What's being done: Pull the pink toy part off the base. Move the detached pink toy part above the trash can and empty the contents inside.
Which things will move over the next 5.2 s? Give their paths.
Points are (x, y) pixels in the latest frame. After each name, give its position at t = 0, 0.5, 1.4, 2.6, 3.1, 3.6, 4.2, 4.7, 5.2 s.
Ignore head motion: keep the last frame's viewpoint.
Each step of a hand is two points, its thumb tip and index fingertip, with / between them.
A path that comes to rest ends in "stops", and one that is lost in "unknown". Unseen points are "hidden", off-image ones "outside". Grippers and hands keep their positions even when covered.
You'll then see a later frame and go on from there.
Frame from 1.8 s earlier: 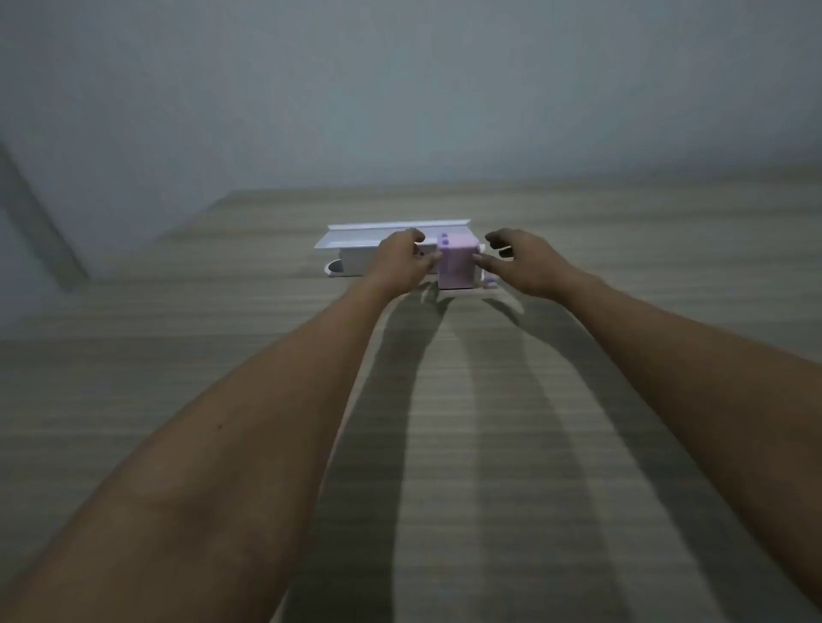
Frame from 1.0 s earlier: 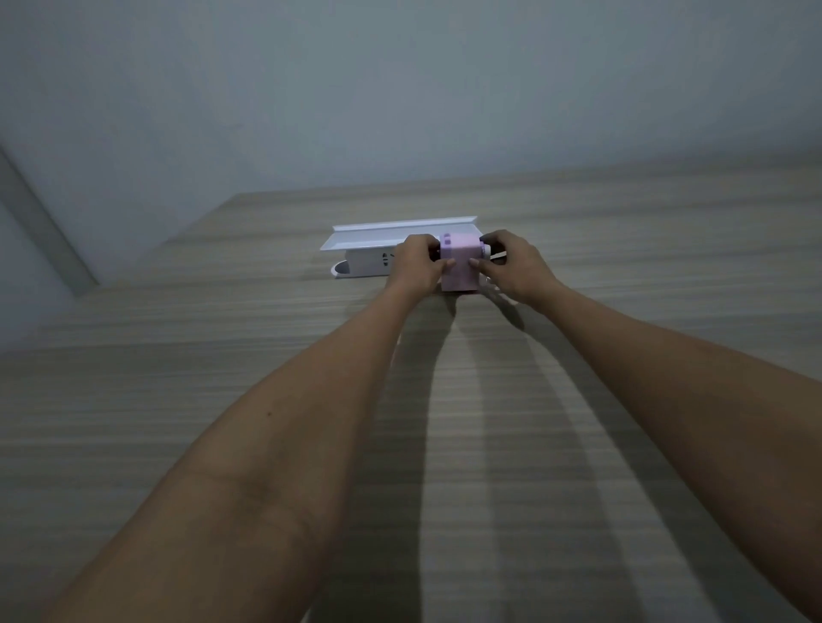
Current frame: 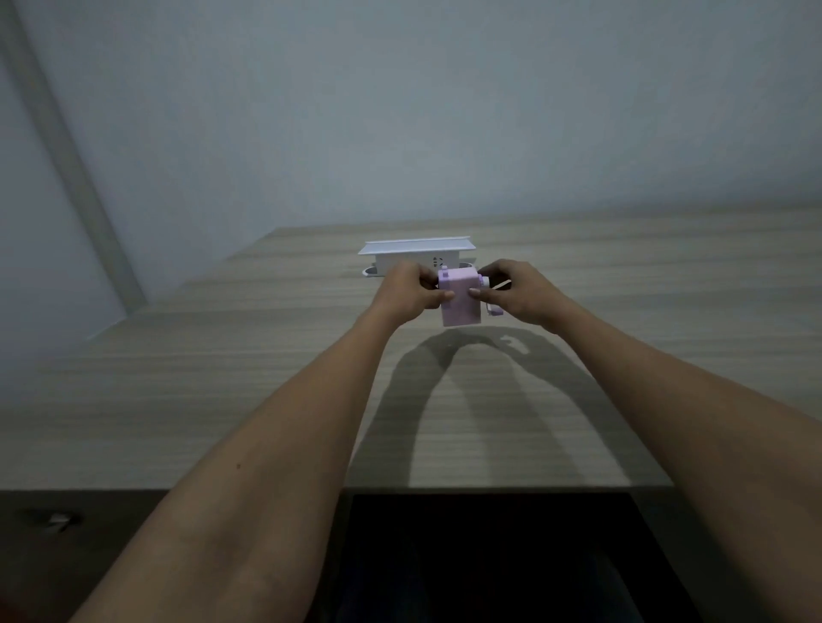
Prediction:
pink toy-like pencil sharpener base: (460, 297) (462, 321) (465, 322) (454, 321) stops
small translucent pink drawer: hidden hidden (438, 335) (577, 195) outside outside outside outside outside
left hand: (448, 297)/(441, 294) (448, 327)/(439, 317) (440, 352)/(430, 322) (569, 210)/(550, 189) outside outside outside outside outside
right hand: (475, 294)/(477, 279) (477, 320)/(481, 304) (477, 333)/(472, 307) (594, 207)/(588, 189) outside outside outside outside outside

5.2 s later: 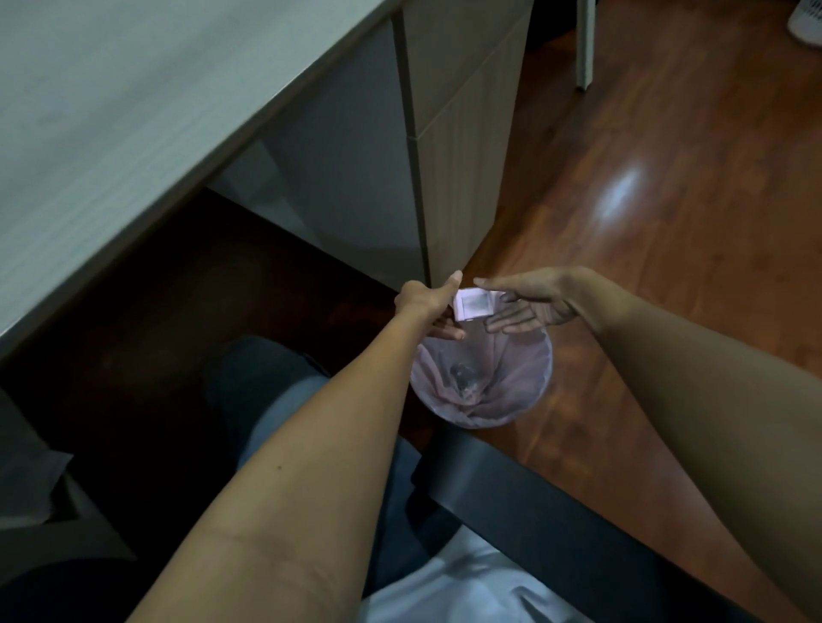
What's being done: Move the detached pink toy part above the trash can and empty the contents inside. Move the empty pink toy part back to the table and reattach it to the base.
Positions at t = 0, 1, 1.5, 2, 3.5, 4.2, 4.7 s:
small translucent pink drawer: (475, 304) (498, 168) outside outside outside outside outside
left hand: (464, 277)/(450, 313) (494, 192)/(472, 162) outside outside outside outside outside
right hand: (482, 284)/(483, 299) (516, 206)/(504, 174) outside outside outside outside outside

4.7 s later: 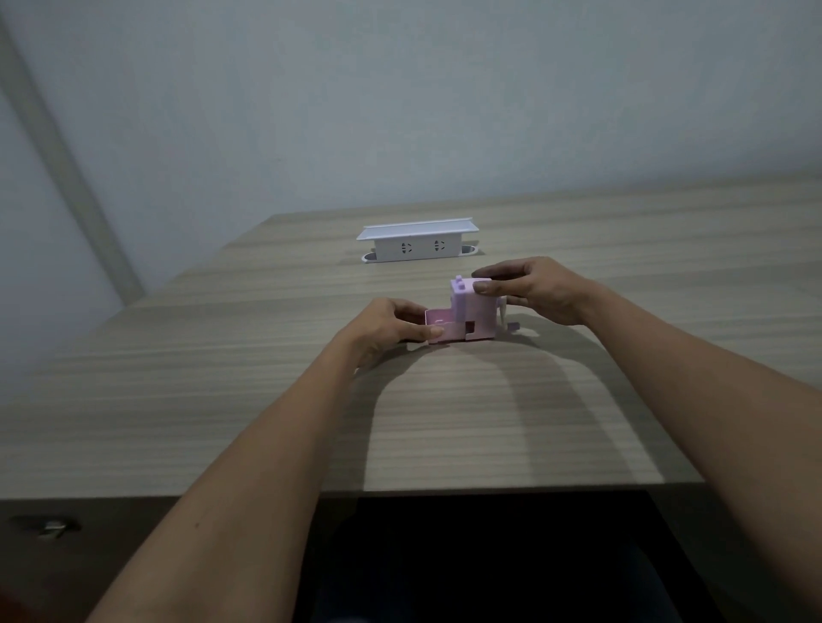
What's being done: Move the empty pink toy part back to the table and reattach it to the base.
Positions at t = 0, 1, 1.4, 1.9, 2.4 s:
pink toy-like pencil sharpener base: (474, 307) (473, 292) (471, 264) (464, 250) (467, 251)
left hand: (437, 337)/(433, 324) (464, 298)/(456, 276) (462, 263)/(458, 246) (459, 246)/(449, 240) (461, 249)/(449, 243)
right hand: (483, 290)/(475, 278) (483, 305)/(476, 282) (480, 268)/(479, 245) (471, 252)/(481, 235) (473, 256)/(487, 239)

